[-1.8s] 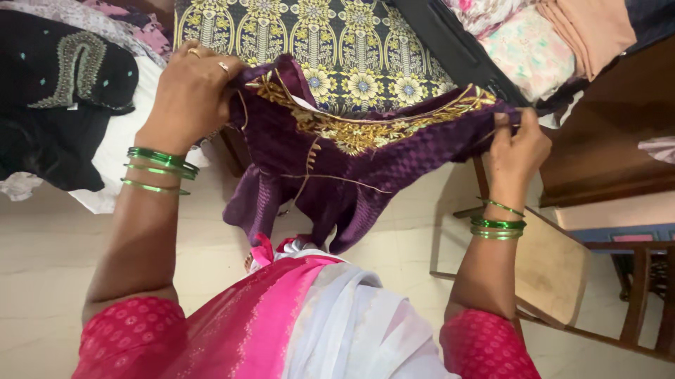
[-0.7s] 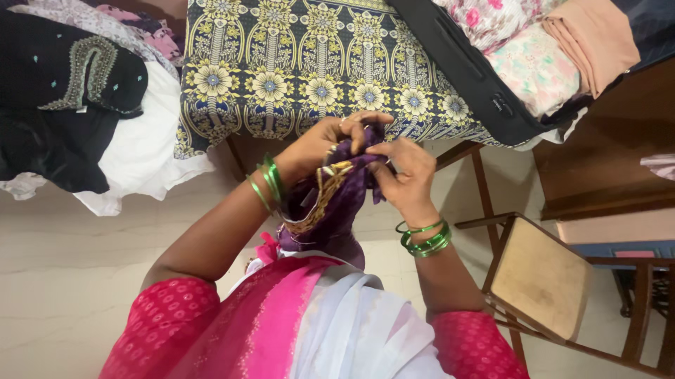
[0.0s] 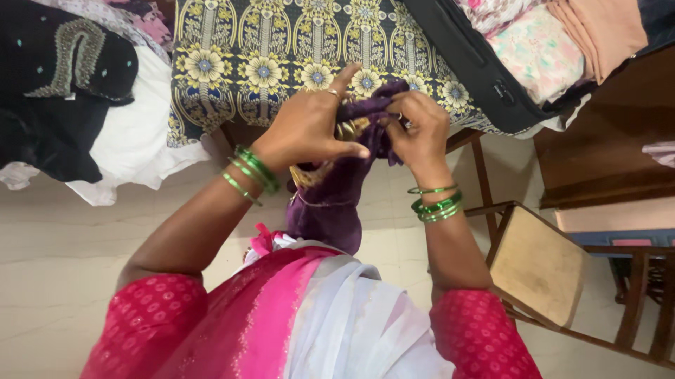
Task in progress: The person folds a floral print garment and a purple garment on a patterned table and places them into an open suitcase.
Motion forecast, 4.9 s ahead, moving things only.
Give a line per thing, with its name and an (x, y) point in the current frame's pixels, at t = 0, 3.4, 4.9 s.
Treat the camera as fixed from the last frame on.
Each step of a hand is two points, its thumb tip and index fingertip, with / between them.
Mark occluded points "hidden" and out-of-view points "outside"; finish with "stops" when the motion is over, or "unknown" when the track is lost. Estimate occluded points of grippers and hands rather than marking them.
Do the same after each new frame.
purple checked garment with gold embroidery: (332, 184) outside (314, 52)
left hand: (363, 138)/(358, 67) outside (217, 62)/(217, 40)
right hand: (383, 117)/(393, 110) outside (387, 68)/(400, 58)

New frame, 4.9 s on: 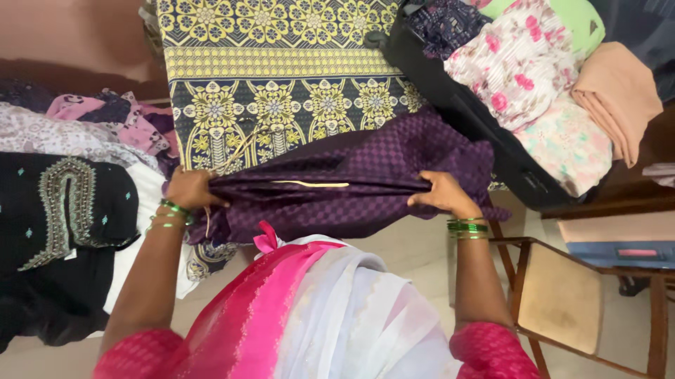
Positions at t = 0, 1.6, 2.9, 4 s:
purple checked garment with gold embroidery: (327, 184) (282, 101) (283, 160) (302, 154)
right hand: (408, 198)/(417, 181) (497, 134)/(490, 122) (356, 138)/(362, 114) (477, 148)/(478, 143)

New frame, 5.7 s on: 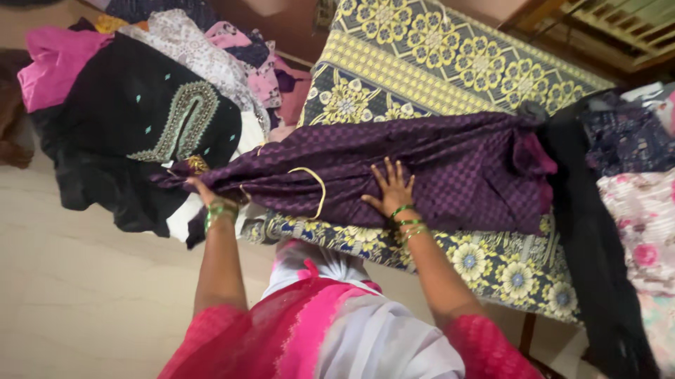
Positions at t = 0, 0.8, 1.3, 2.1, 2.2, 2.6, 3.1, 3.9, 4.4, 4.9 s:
purple checked garment with gold embroidery: (364, 168) (381, 164) (416, 169) (426, 173) (427, 173) (427, 175) (371, 180) (365, 186) stops
left hand: (189, 182)/(215, 169) (297, 151)/(298, 143) (355, 196)/(378, 180) (316, 165)/(297, 156) (329, 167)/(311, 163) (342, 175)/(324, 166) (278, 193)/(260, 180) (340, 220)/(338, 180) (283, 182)/(260, 170) (269, 182)/(262, 183)
right hand: (361, 200)/(373, 166) (371, 193)/(388, 164) (442, 187)/(428, 186) (513, 181)/(545, 178) (507, 184)/(547, 181) (462, 178)/(497, 165) (376, 196)/(397, 170) (378, 188)/(393, 163) (391, 181)/(404, 159) (342, 202)/(353, 177)

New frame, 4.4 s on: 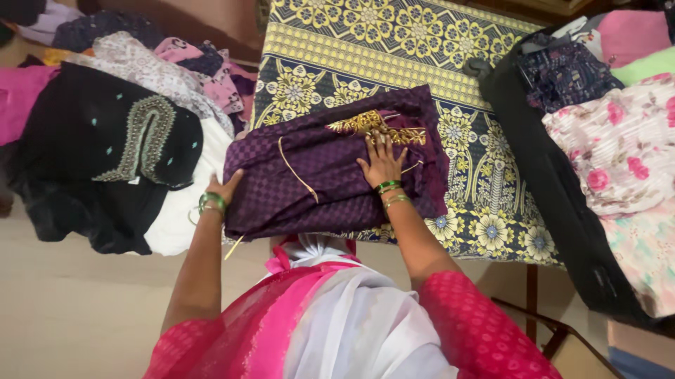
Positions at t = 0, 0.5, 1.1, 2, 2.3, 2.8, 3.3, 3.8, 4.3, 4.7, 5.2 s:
purple checked garment with gold embroidery: (333, 168) (331, 164) (333, 175) (360, 176) (358, 170) (349, 171) (351, 167) (360, 174) (354, 178) stops
left hand: (249, 178)/(226, 170) (234, 179)/(230, 182) (312, 153)/(301, 120) (353, 221)/(366, 173) (352, 211)/(359, 166) (309, 153)/(276, 110) (299, 144)/(283, 126) (290, 98)/(282, 97) (388, 101)/(380, 102) (367, 111)/(361, 105) (344, 204)/(333, 153)
right hand: (356, 160)/(365, 136) (311, 188)/(319, 163) (377, 178)/(365, 162) (405, 199)/(418, 176) (360, 176)/(373, 149) (367, 166)/(386, 141) (370, 163)/(389, 139) (384, 168)/(420, 152) (367, 207)/(365, 188) (388, 186)/(395, 167) (376, 176)/(408, 159)

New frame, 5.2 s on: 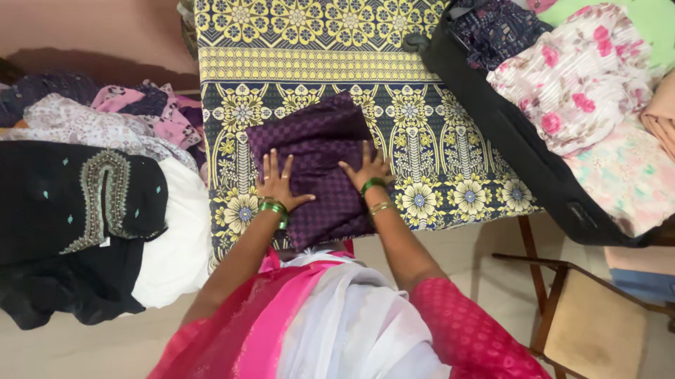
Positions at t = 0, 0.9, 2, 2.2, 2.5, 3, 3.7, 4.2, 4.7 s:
purple checked garment with gold embroidery: (314, 168) (370, 148) outside outside outside outside outside outside outside
left hand: (314, 198)/(289, 152) (314, 169)/(304, 147) (571, 47)/(570, 4) (564, 51)/(567, 8) (548, 48)/(542, 18) (523, 44)/(517, 3) (505, 51)/(503, 28) (424, 147)/(422, 117) (295, 174)/(275, 145)
right hand: (338, 163)/(365, 139) (388, 177)/(389, 152) (658, 0)/outside outside (577, 1)/outside outside/(590, 6) (576, 32)/(595, 6) (467, 95)/(481, 70) (327, 180)/(333, 145)

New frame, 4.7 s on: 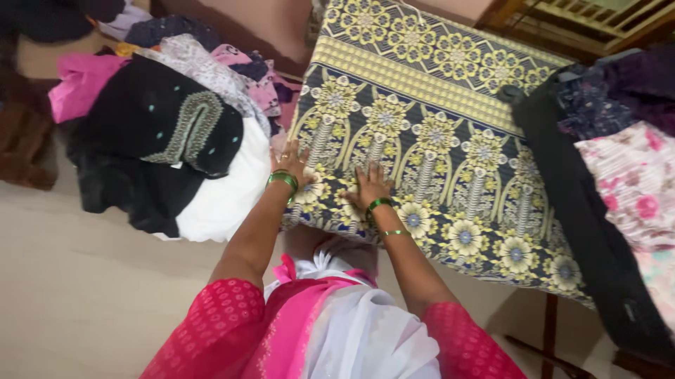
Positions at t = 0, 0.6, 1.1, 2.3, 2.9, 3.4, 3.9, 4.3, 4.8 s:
black garment with silver embroidery: (153, 137) (153, 137) (129, 148) (429, 104) (364, 128) (370, 153) (332, 150) (427, 135) (422, 138)
left hand: (316, 179)/(307, 148) (224, 174)/(213, 170) (215, 146)/(212, 143) (313, 93)/(307, 95) (300, 154)/(300, 148) (261, 108)/(258, 107) (234, 30)/(236, 25) (348, 123)/(341, 83) (248, 139)/(251, 127)
right hand: (344, 195)/(360, 165) (316, 214)/(332, 165) (321, 215)/(338, 161) (558, 150)/(550, 149) (419, 189)/(438, 183) (559, 209)/(555, 196) (539, 214)/(520, 193) (468, 173)/(491, 161) (438, 193)/(480, 176)

